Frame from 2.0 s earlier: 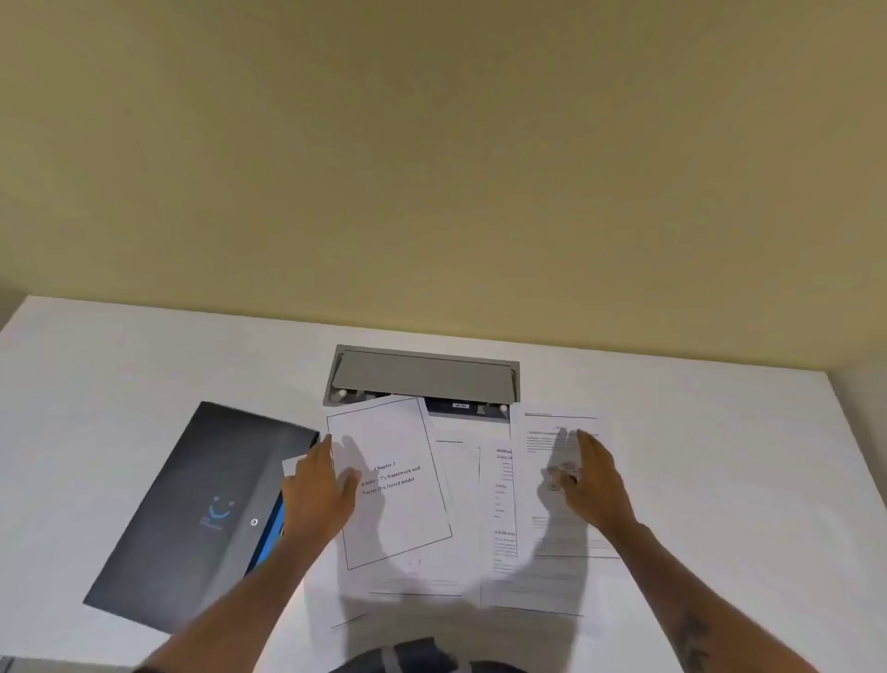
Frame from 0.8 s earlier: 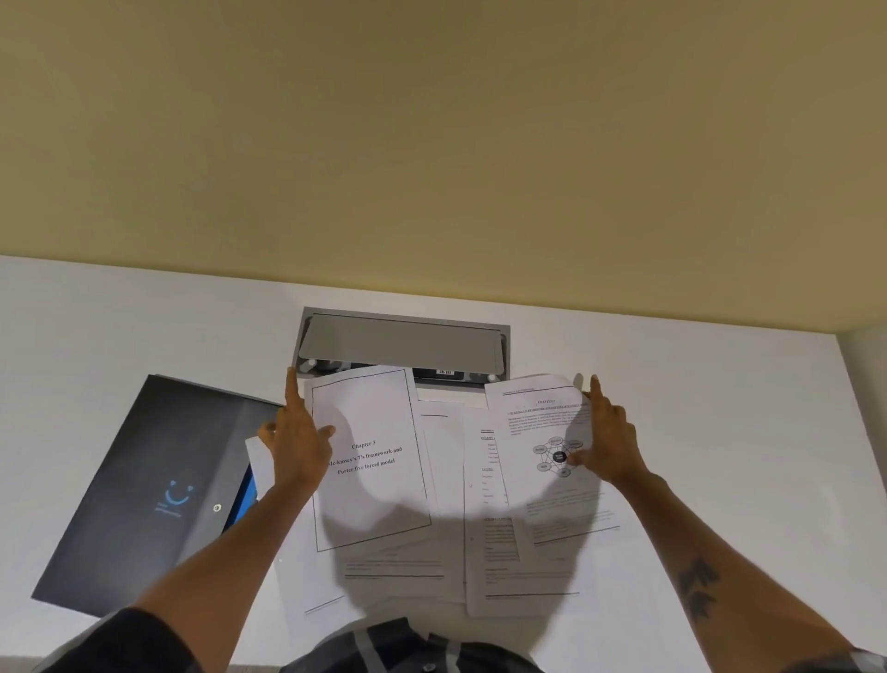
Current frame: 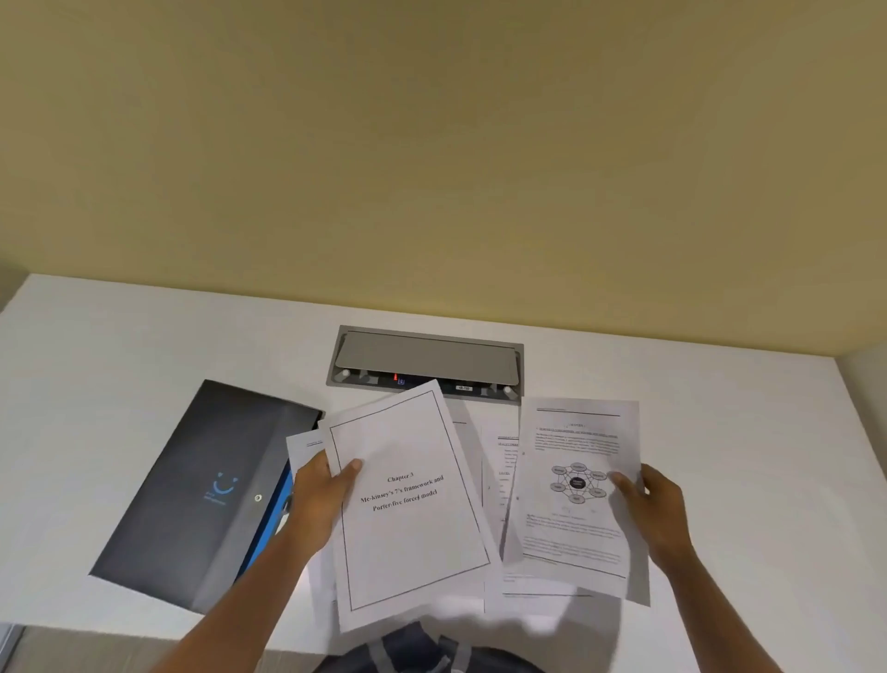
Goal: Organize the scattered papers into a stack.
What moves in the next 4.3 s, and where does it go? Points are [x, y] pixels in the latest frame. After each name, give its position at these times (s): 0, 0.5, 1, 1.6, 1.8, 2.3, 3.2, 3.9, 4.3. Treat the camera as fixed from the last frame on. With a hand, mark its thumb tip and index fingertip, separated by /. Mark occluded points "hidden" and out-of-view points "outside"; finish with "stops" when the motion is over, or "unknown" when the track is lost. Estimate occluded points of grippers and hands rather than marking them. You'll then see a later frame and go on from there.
chapter title sheet: [409, 500] [418, 537] [437, 560] [434, 564] [425, 567] [416, 572] [428, 555] [436, 554] [424, 551]
sheet with bubble diagram: [578, 495] [516, 518] hidden hidden hidden hidden hidden hidden hidden
sheet with text lists: [504, 513] [504, 513] [504, 513] [504, 513] [504, 513] [547, 525] [580, 533] [529, 571] hidden
left hand: [357, 460]/[351, 451] [370, 489]/[366, 478] [380, 517]/[378, 512] [384, 554]/[377, 535] [371, 562]/[359, 548] [360, 570]/[352, 560] [369, 540]/[364, 524] [378, 541]/[380, 520] [369, 549]/[368, 526]
right hand: [616, 477]/[624, 497] [528, 488]/[517, 487] [493, 518]/[475, 515] [500, 498]/[491, 506] [532, 503]/[561, 443] [555, 519]/[574, 447] [612, 505]/[606, 515] [503, 516]/[480, 513] [476, 521]/[456, 518]

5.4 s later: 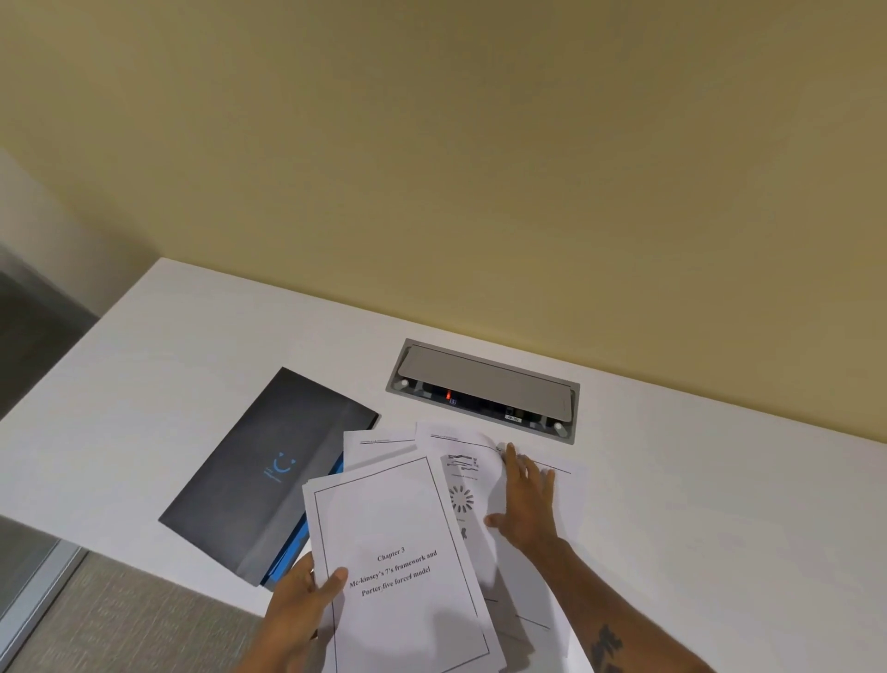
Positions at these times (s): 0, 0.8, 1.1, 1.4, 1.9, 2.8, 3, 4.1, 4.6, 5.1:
chapter title sheet: [398, 573] [407, 546] [419, 546] [440, 551] [418, 559] [412, 562] [412, 558] [410, 560] [376, 573] [355, 572]
sheet with wheel diagram: [474, 513] [506, 522] [524, 559] hidden hidden hidden hidden hidden hidden hidden
sheet with printed table: [565, 506] [565, 506] [565, 506] [565, 506] [565, 506] [566, 567] [569, 567] hidden hidden hidden
sheet with bar chart: [377, 447] [377, 447] [377, 447] [377, 447] [377, 447] [377, 447] [377, 447] [377, 447] [377, 447] [421, 492]
left hand: [346, 576]/[339, 554] [352, 544]/[355, 527] [368, 535]/[367, 513] [383, 540]/[385, 523] [366, 566]/[357, 551] [359, 573]/[353, 558] [360, 566]/[356, 551] [362, 570]/[359, 550] [325, 598]/[315, 573] [305, 601]/[297, 575]
right hand: [480, 519]/[513, 447] [531, 494]/[529, 505] [519, 506]/[507, 514] [495, 522]/[479, 527] [522, 517]/[558, 473] [537, 549]/[579, 490] [559, 542]/[572, 512] [449, 529]/[440, 521] [427, 483]/[463, 445] [426, 506]/[459, 427]

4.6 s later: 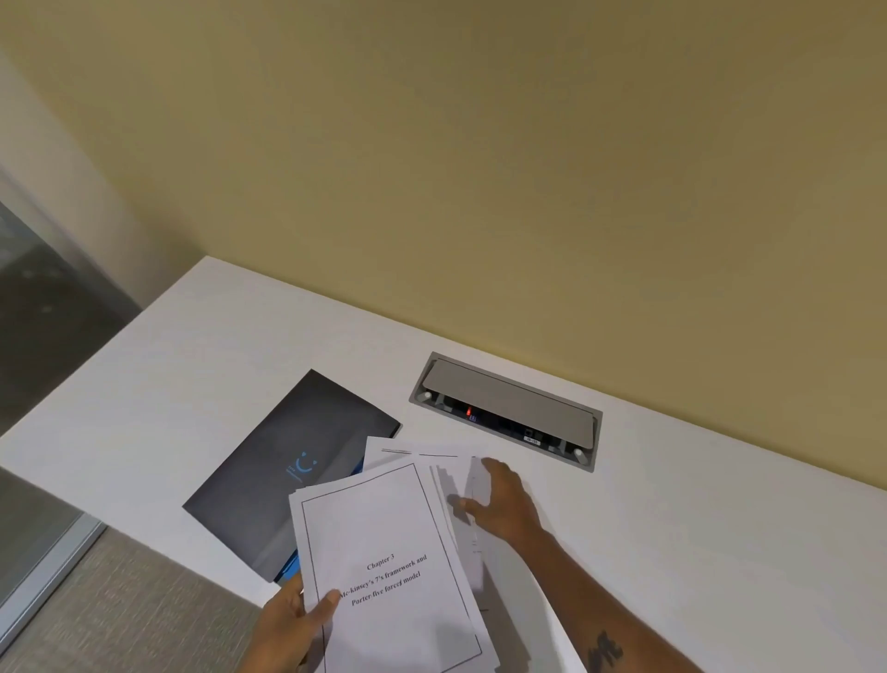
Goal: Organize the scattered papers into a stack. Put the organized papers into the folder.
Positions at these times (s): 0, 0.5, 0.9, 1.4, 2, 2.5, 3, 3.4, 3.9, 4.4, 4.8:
chapter title sheet: [388, 580] [368, 576] [371, 560] [376, 549] [435, 542] [472, 547] [514, 504] [494, 533] [503, 529] [506, 520] [506, 521]
sheet with bar chart: [437, 461] [428, 492] [432, 477] [461, 512] [568, 596] hidden hidden hidden hidden hidden hidden
left hand: [338, 599]/[329, 573] [318, 600]/[312, 573] [321, 579]/[316, 558] [324, 567]/[324, 542] [386, 538]/[391, 510] [419, 537]/[418, 513] [461, 498]/[449, 464] [451, 524]/[437, 488] [454, 520]/[441, 480] [458, 520]/[447, 482] [456, 517]/[449, 481]
right hand: [445, 495]/[481, 461] [440, 518]/[478, 443] [441, 521]/[489, 458] [479, 513]/[487, 501] [505, 516]/[501, 506] [520, 516]/[513, 508] [536, 522]/[555, 503] [524, 555]/[536, 538] [531, 548]/[542, 534] stops

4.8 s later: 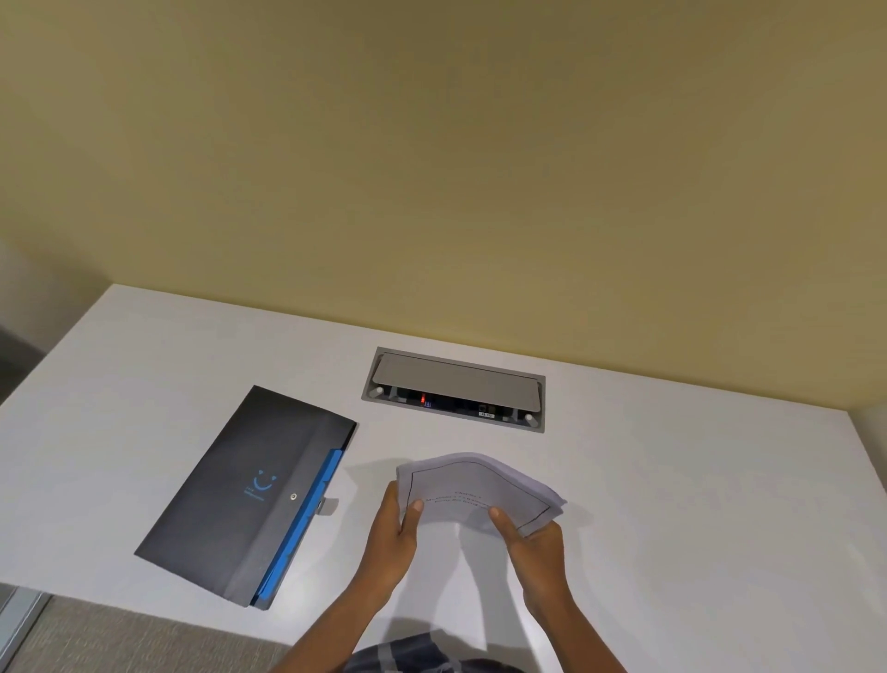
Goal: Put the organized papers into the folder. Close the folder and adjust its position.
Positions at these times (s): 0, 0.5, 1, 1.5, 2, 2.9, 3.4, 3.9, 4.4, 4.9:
black and blue smiley folder: [249, 491] [249, 491] [248, 489] [250, 489] [321, 505] [364, 497] [376, 497] [378, 497] [374, 508] [373, 508]
chapter title sheet: [471, 493] [487, 522] [488, 544] [503, 534] [496, 493] [429, 506] [406, 495] [409, 491] hidden hidden
left hand: [423, 499]/[412, 468] [310, 532]/[311, 511] [287, 557]/[268, 500] [282, 540]/[271, 490] [329, 526]/[334, 479] [381, 510]/[379, 485] [379, 514]/[384, 484] [398, 503]/[406, 508] [427, 552]/[418, 505] [396, 559]/[380, 505]
right hand: [493, 510]/[503, 495] [510, 530]/[514, 525] [511, 555]/[511, 548] [528, 547]/[532, 540] [526, 510]/[526, 506] [447, 489]/[449, 484] [411, 481]/[423, 472] [408, 488]/[417, 486] [480, 518]/[473, 514] [449, 509]/[445, 512]

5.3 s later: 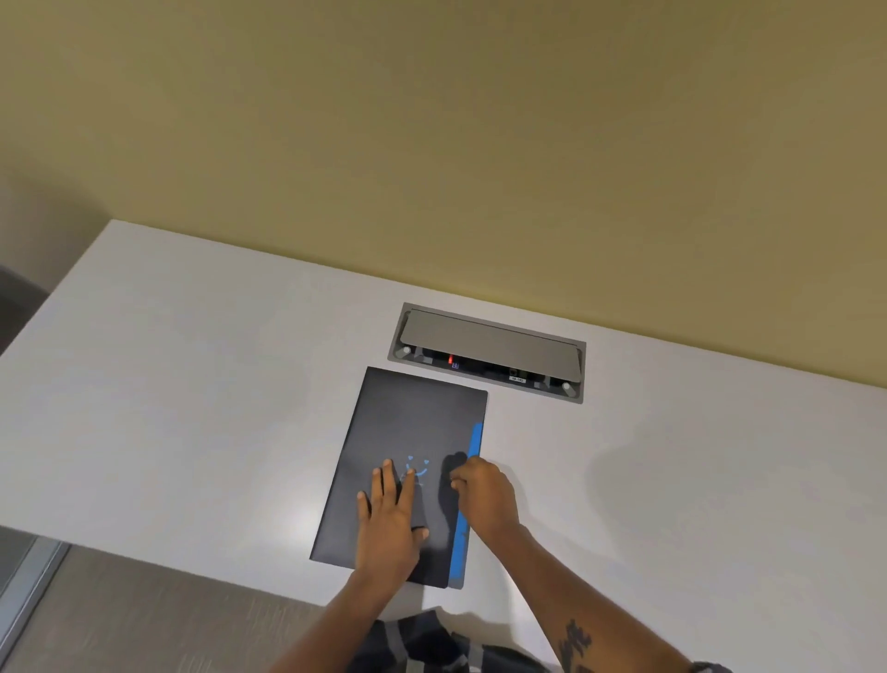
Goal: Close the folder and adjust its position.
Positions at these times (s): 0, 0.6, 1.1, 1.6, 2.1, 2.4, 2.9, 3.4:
black and blue smiley folder: [403, 473] [404, 473] [404, 473] [406, 471] [369, 473] [302, 433] [312, 355] [323, 340]
left hand: [424, 524]/[409, 468] [425, 522]/[407, 467] [422, 518]/[400, 463] [340, 477]/[332, 463] [298, 465]/[295, 459] [225, 426]/[230, 426] [253, 335]/[258, 341] [274, 320]/[269, 324]
right hand: [453, 478]/[453, 471] [456, 470]/[463, 465] [456, 468]/[464, 464] [488, 486]/[478, 488] [446, 482]/[433, 487] [376, 442]/[365, 449] [365, 363]/[366, 359] [358, 354]/[372, 342]

